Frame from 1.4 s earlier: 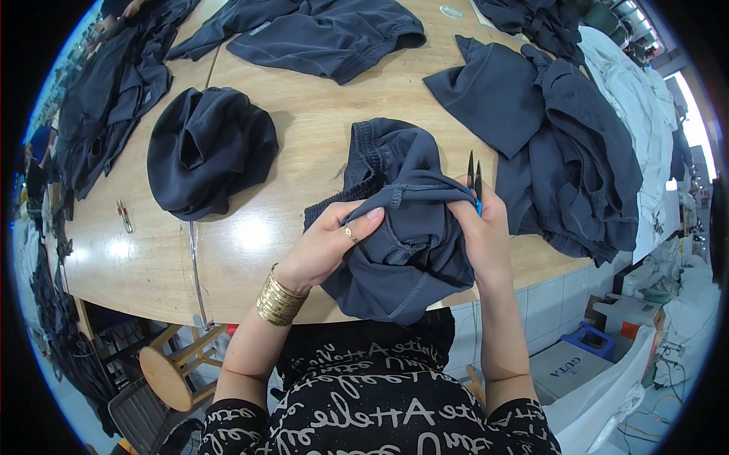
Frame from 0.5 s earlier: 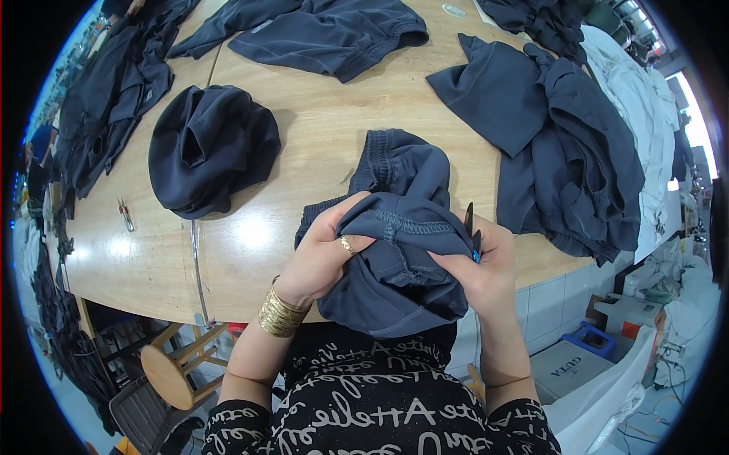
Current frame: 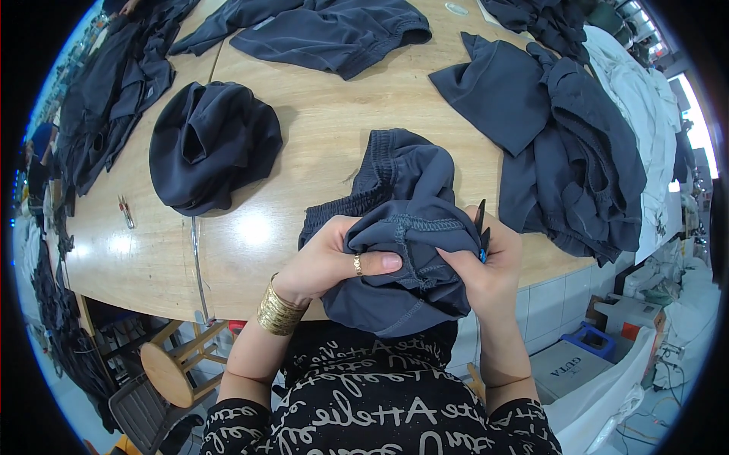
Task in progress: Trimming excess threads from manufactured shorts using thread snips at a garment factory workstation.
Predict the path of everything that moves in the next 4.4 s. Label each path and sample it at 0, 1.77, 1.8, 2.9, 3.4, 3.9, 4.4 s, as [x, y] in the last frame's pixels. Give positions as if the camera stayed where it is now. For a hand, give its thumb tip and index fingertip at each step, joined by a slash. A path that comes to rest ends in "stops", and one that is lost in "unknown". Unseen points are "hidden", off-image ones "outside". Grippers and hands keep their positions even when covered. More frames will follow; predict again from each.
dark gray shorts: [393, 233] [387, 217] [386, 217] [388, 225] [388, 224] [385, 230] [366, 230]
blue-handled thread snips: [483, 237] [405, 334] [407, 331] [443, 264] [492, 250] [469, 253] [460, 248]
left hand: [397, 261]/[406, 237] [381, 264]/[360, 241] [382, 266]/[360, 242] [400, 291]/[382, 261] [393, 278]/[371, 252] [361, 263]/[340, 228] [331, 297]/[342, 292]
right hand: [434, 246]/[441, 237] [393, 339]/[397, 304] [394, 343]/[401, 302] [438, 276]/[460, 250] [440, 262]/[462, 222] [417, 258]/[433, 252] [410, 249]/[425, 244]

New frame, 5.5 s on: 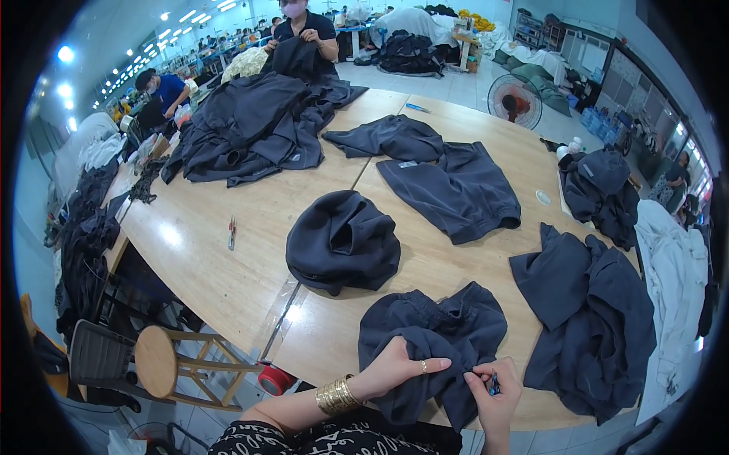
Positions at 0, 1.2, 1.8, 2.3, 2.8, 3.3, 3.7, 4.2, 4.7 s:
blue-handled thread snips: [493, 384] [494, 385] [494, 385] [498, 381] [483, 379] [478, 379] stops
right hand: [467, 377]/[478, 373] [472, 376]/[478, 374] [473, 377]/[480, 374] [475, 381]/[499, 358] [470, 385]/[489, 362] [473, 388]/[489, 366] [469, 386]/[487, 366] [471, 383]/[489, 363] [469, 382]/[481, 367]

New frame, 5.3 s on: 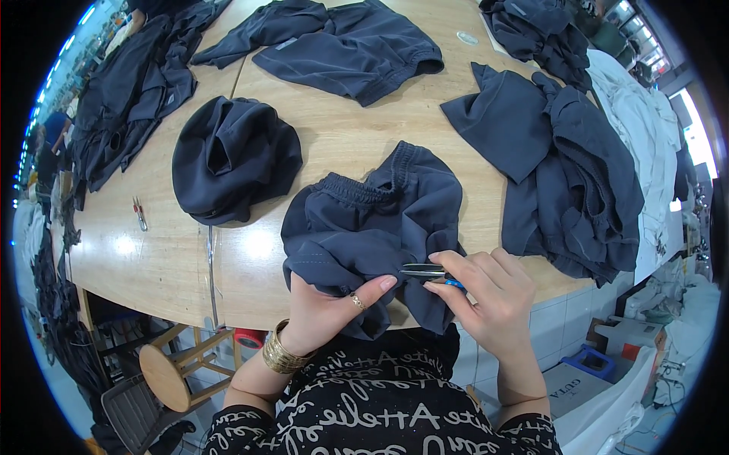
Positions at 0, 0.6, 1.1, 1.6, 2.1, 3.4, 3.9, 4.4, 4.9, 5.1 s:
blue-handled thread snips: [435, 274] [433, 277] [440, 275] [439, 277] [441, 276] [448, 276] [447, 278] [443, 276] [450, 276] [466, 294]
right hand: [436, 284]/[445, 257] [433, 286]/[441, 262] [434, 282]/[447, 257] [439, 288]/[450, 262] [436, 283]/[450, 260] [429, 283]/[442, 262] [433, 281]/[450, 263] [432, 279]/[447, 265] [428, 283]/[447, 263] [419, 290]/[434, 266]

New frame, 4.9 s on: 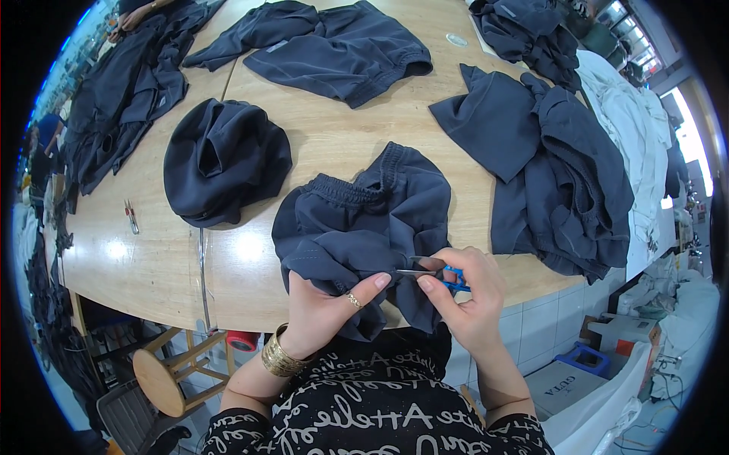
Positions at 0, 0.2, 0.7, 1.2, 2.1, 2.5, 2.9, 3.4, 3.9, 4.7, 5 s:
blue-handled thread snips: [440, 274] [456, 291] [462, 291] [455, 275] [443, 286] [452, 282] [489, 253] [432, 280] [423, 277] [437, 270] [450, 268]
right hand: [418, 282]/[437, 261] [410, 288]/[424, 264] [432, 268]/[439, 262] [419, 272]/[424, 256] [403, 280]/[405, 272] [412, 278]/[418, 268] [450, 252]/[450, 244] [416, 288]/[434, 269] [408, 287]/[429, 268] [414, 278]/[433, 261] [414, 254]/[419, 246]

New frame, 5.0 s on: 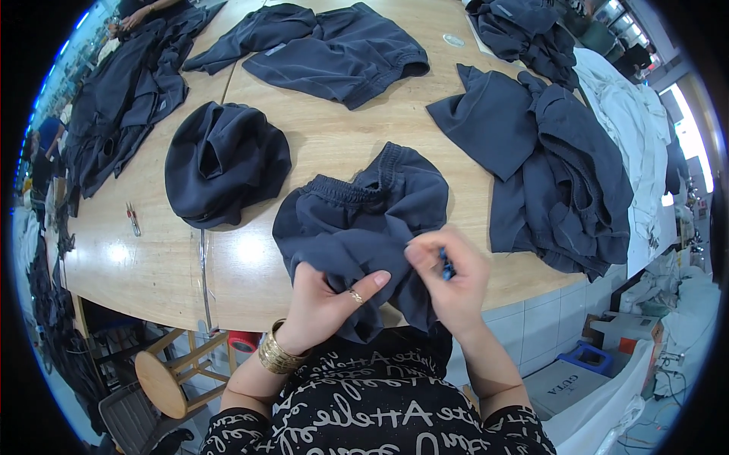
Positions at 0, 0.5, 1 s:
blue-handled thread snips: [445, 265] [448, 265] [424, 268]
left hand: [385, 280]/[380, 254] [322, 272]/[312, 238] [332, 268]/[323, 238]
right hand: [409, 252]/[415, 244] [413, 261]/[420, 247] [391, 263]/[395, 258]

